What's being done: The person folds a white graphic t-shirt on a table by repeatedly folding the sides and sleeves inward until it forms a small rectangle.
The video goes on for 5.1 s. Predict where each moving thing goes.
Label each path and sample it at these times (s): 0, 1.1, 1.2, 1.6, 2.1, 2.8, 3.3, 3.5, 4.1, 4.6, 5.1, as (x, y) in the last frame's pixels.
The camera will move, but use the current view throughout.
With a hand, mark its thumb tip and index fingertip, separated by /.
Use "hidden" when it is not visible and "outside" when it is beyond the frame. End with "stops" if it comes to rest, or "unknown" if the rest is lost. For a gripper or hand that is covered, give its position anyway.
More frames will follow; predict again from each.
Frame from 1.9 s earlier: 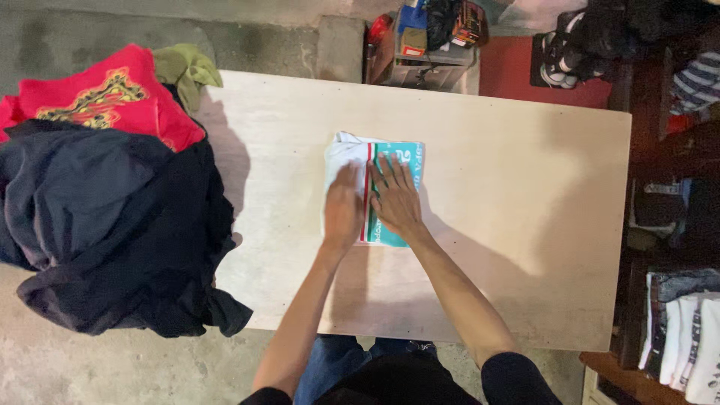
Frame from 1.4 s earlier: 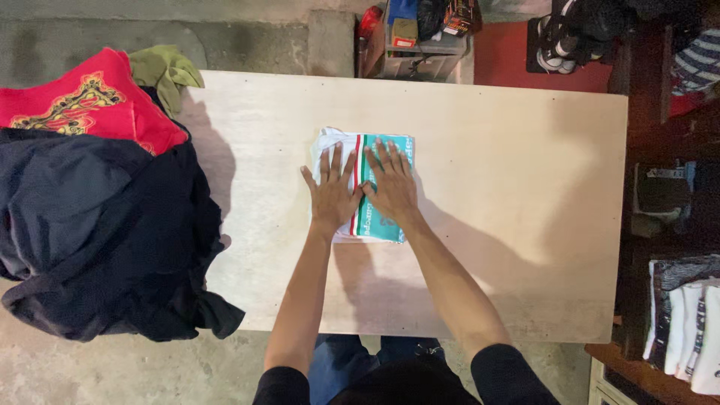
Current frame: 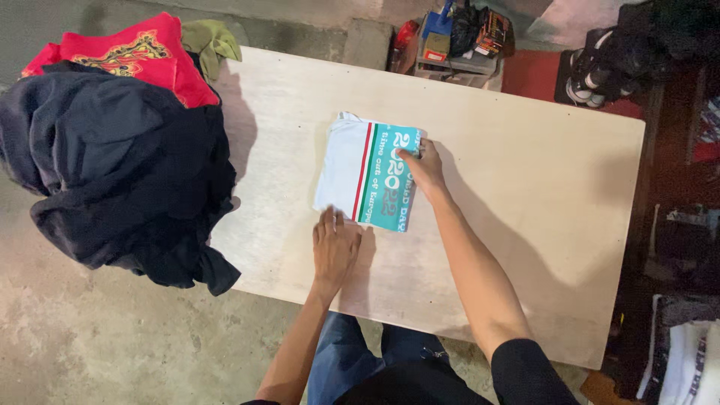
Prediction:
white graphic t-shirt with teal print and red stripe: (368, 173) (452, 180) (449, 178) (443, 182) (430, 189) stops
left hand: (360, 234)/(339, 214) (404, 149)/(405, 134) (401, 151)/(399, 139) (402, 174)/(393, 174) (425, 167)/(434, 149) (427, 161)/(416, 133) (434, 185)/(438, 158) (430, 190)/(434, 167) (405, 186)/(397, 157) (386, 190)/(389, 174) (409, 181)/(411, 157)
right hand: (400, 152)/(414, 142) (483, 217)/(470, 241) (496, 210)/(487, 229) (483, 198)/(488, 196) (457, 181)/(460, 163) (463, 167)/(486, 146) (445, 180)/(459, 158) (434, 191)/(444, 164) (474, 200)/(492, 177) (467, 200)/(487, 181) (464, 186)/(478, 161)

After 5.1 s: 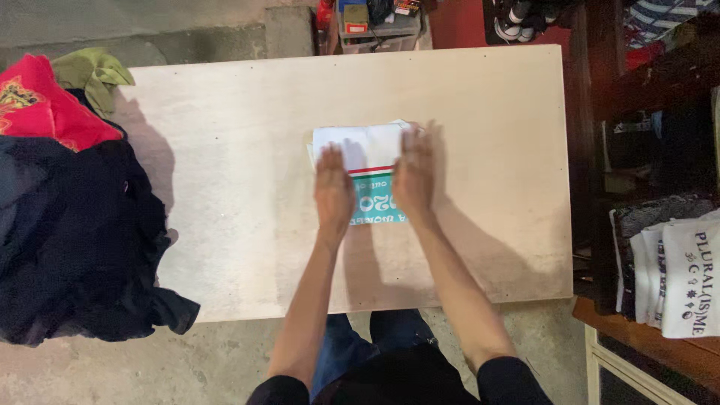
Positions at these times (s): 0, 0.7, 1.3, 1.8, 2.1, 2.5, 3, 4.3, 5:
white graphic t-shirt with teal print and red stripe: (367, 174) (367, 174) (367, 174) (367, 174) (367, 174) (372, 180) (340, 173) (363, 170) (363, 170)
left hand: (343, 171)/(337, 146) (360, 168)/(337, 139) (364, 169)/(355, 142) (337, 168)/(307, 148) (328, 185)/(304, 176) (331, 176)/(324, 161) (369, 189)/(375, 169) (355, 188)/(338, 161) (315, 173)/(288, 151)
right hand: (399, 161)/(405, 132) (387, 158)/(401, 125) (367, 172)/(372, 144) (394, 164)/(408, 134) (397, 175)/(404, 150) (348, 194)/(349, 171) (376, 147)/(366, 147) (362, 187)/(373, 158) (390, 161)/(411, 130)

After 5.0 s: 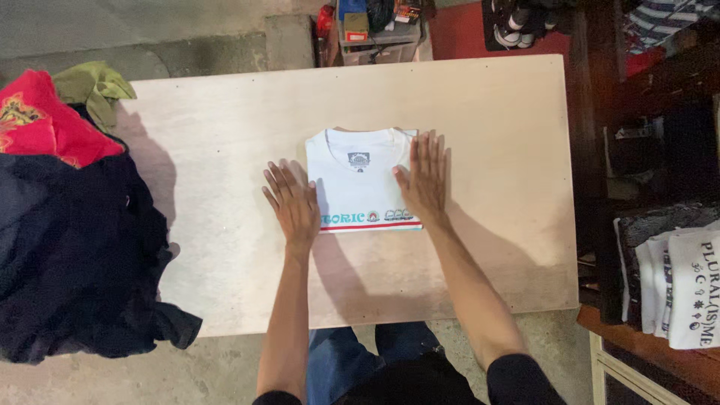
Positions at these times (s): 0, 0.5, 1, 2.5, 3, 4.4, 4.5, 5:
white graphic t-shirt with teal print and red stripe: (364, 181) (364, 181) (364, 181) (364, 181) (364, 181) (363, 182) (360, 185) (362, 197)
left hand: (318, 184)/(291, 163) (361, 191)/(330, 163) (322, 177)/(296, 154) (351, 179)/(332, 146) (367, 195)/(354, 167) (327, 182)/(312, 178) (328, 188)/(314, 190) (320, 201)/(312, 199)
right hand: (393, 171)/(413, 140) (376, 190)/(395, 155) (408, 166)/(431, 134) (378, 175)/(389, 141) (368, 195)/(371, 165) (399, 176)/(416, 169) (397, 179)/(411, 178) (408, 189)/(422, 176)

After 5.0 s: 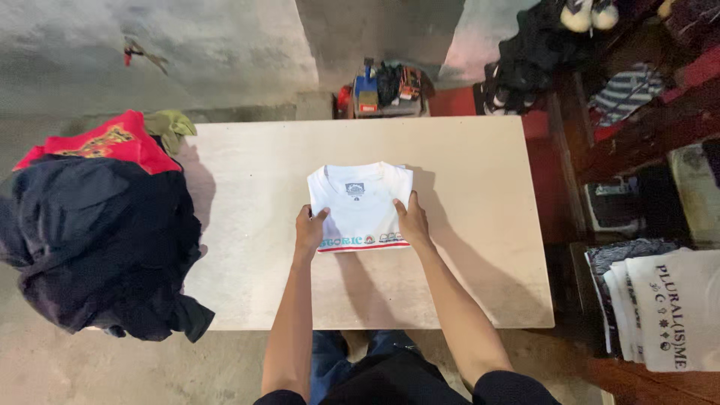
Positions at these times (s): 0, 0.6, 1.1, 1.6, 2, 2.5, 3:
white graphic t-shirt with teal print and red stripe: (360, 208) (353, 207) (439, 233) (607, 287) (663, 307) (674, 314) (660, 308)
left hand: (326, 209)/(319, 209) (301, 197)/(300, 195) (389, 209)/(382, 203) (577, 248)/(565, 242) (660, 262)/(654, 255) (665, 266)/(652, 261) (652, 279)/(655, 245)
right hand: (396, 202)/(409, 195) (400, 200)/(414, 189) (491, 240)/(498, 232) (639, 309)/(640, 304) (671, 344)/(660, 342) (682, 348)/(679, 344) (664, 343)/(666, 346)

